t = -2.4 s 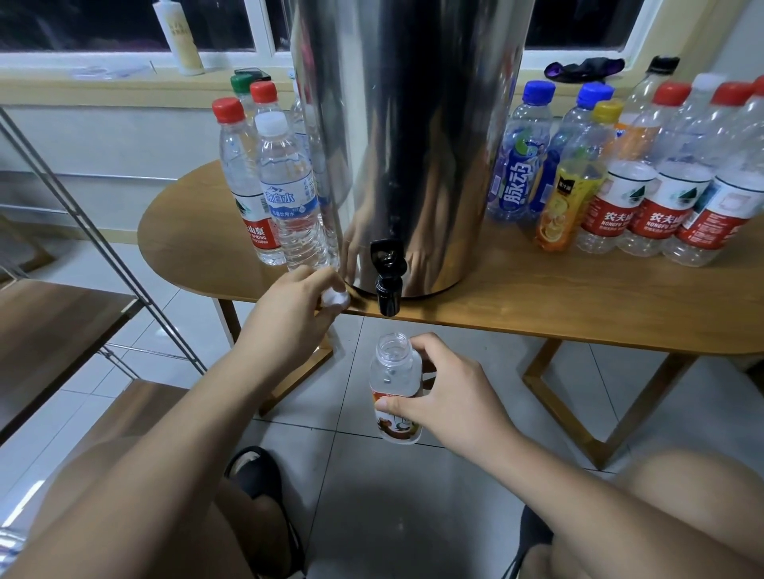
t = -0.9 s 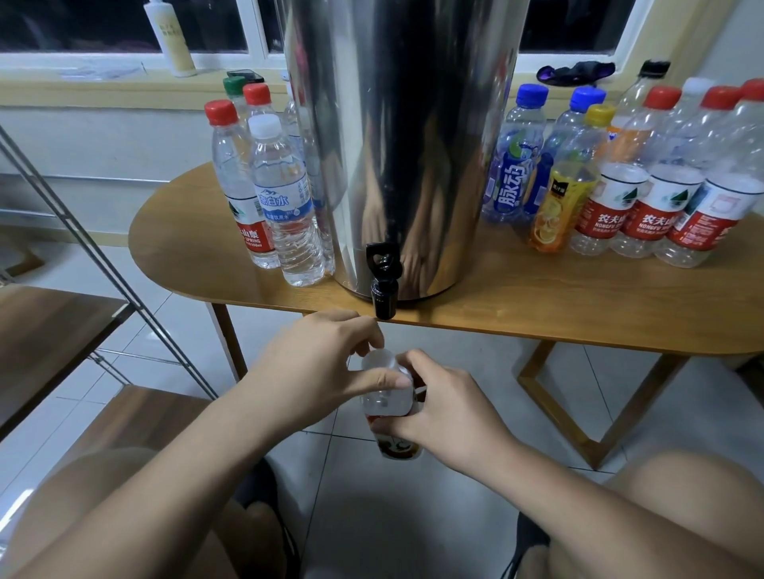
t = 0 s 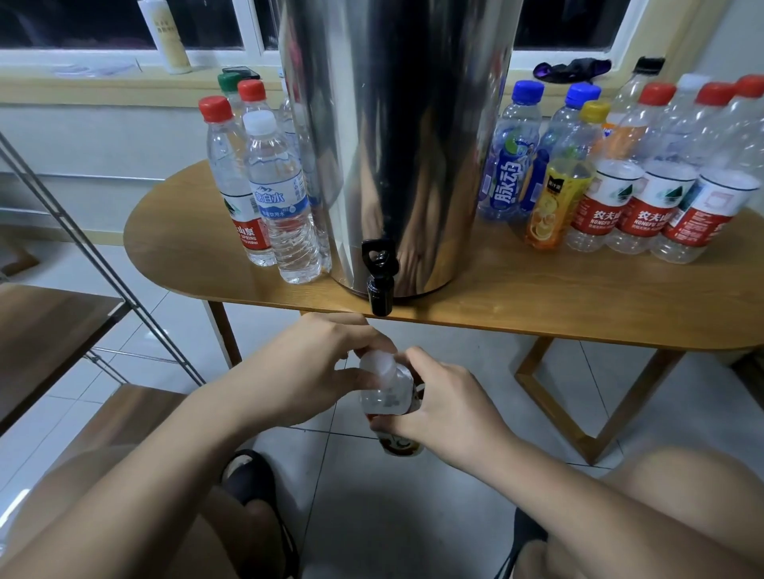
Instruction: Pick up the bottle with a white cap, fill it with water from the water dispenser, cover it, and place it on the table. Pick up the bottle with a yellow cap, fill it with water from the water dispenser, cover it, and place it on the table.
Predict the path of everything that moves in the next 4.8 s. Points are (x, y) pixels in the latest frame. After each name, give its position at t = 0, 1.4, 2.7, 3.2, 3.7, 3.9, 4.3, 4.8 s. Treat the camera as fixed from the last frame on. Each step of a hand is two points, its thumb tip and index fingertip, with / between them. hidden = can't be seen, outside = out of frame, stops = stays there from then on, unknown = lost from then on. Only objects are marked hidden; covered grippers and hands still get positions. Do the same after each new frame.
clear bottle with white and red tea label: (393, 406) (390, 382) (287, 219) stops
white bottle cap: (377, 367) (403, 331) (270, 155) stops
bottle with yellow-orange label: (565, 186) (565, 186) (565, 186) (565, 186) (565, 186) (565, 186) (559, 185) (526, 208)
yellow bottle cap: (594, 111) (594, 111) (594, 111) (594, 111) (594, 111) (594, 111) (585, 111) (559, 123)
left hand: (381, 380)/(394, 355) (382, 413)/(381, 369) (292, 238)/(248, 222) (306, 271)/(287, 271) (350, 315)/(345, 307) stops
right hand: (367, 422)/(391, 368) (378, 404)/(394, 338) (410, 369)/(415, 342) (450, 320)/(455, 303) (569, 168)/(601, 149) (583, 134)/(633, 102) (541, 159)/(589, 124) (511, 192)/(551, 164)

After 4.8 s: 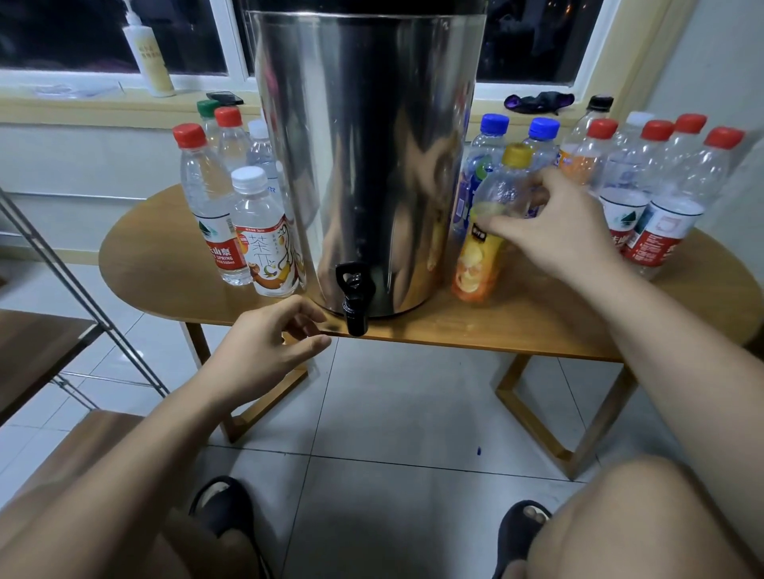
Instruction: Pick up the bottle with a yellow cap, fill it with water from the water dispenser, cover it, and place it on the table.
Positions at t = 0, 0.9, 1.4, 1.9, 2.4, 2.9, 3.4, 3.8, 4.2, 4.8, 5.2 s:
bottle with yellow-orange label: (491, 233) (392, 391) (384, 435) (388, 429) (388, 429) (389, 428) (389, 427) (390, 421) (391, 420) (388, 417) (387, 408)
yellow bottle cap: (517, 156) (386, 336) (357, 382) (352, 379) (348, 377) (353, 377) (346, 379) (349, 372) (349, 375) (347, 374) (301, 314)
left hand: (328, 339)/(325, 326) (364, 374)/(358, 355) (351, 387)/(368, 371) (365, 374)/(341, 375) (345, 389)/(354, 369) (363, 384)/(344, 374) (356, 388)/(354, 372) (359, 373)/(348, 369) (345, 389)/(359, 367) (358, 357)/(327, 367) (310, 326)/(305, 306)
right hand: (478, 217)/(514, 191) (379, 395)/(398, 352) (364, 439)/(373, 383) (368, 435)/(373, 379) (364, 434)/(371, 374) (368, 438)/(373, 380) (368, 434)/(373, 377) (369, 432)/(377, 376) (372, 430)/(378, 373) (365, 424)/(373, 369) (370, 411)/(385, 360)

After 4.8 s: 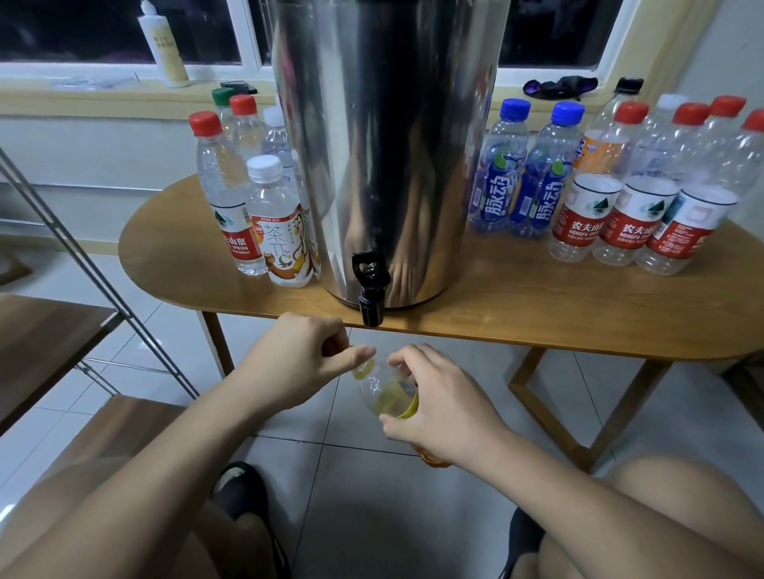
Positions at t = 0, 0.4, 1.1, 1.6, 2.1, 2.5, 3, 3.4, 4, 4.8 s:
bottle with yellow-orange label: (402, 408) (402, 400) (392, 393) (383, 388) (382, 387) stops
yellow bottle cap: (363, 365) (316, 305) (320, 309) stops
left hand: (373, 348)/(341, 357) (325, 316)/(320, 297) (350, 299)/(336, 276) (369, 290)/(359, 263) (367, 293)/(356, 275) stops
right hand: (380, 415)/(388, 360) (385, 402)/(400, 352) (378, 394)/(398, 348) (373, 392)/(388, 337) (370, 390)/(384, 340) (366, 397)/(383, 349) (367, 396)/(387, 352) (367, 395)/(384, 343) stops

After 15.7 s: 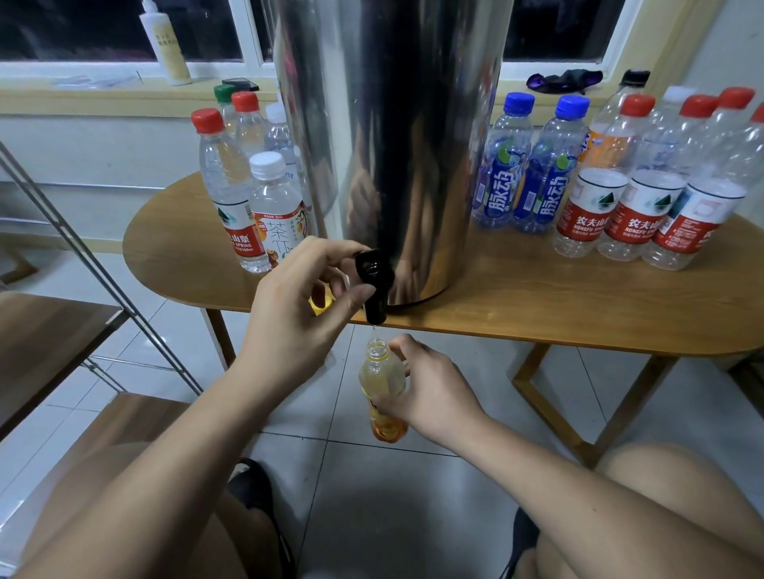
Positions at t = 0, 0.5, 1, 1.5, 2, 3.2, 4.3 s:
bottle with yellow-orange label: (384, 392) (386, 392) (388, 401) (386, 411) (379, 419) (384, 415) (380, 395)
yellow bottle cap: (322, 304) (325, 307) (322, 303) (360, 346) (368, 368) (370, 366) hidden
left hand: (364, 291)/(362, 258) (327, 297)/(322, 281) (326, 312)/(331, 296) (360, 354)/(359, 340) (380, 387)/(365, 363) (383, 385)/(378, 359) (368, 346)/(380, 349)
right hand: (372, 397)/(385, 352) (375, 397)/(389, 349) (377, 408)/(388, 353) (374, 421)/(384, 364) (367, 433)/(380, 386) (366, 429)/(381, 379) (370, 415)/(386, 367)

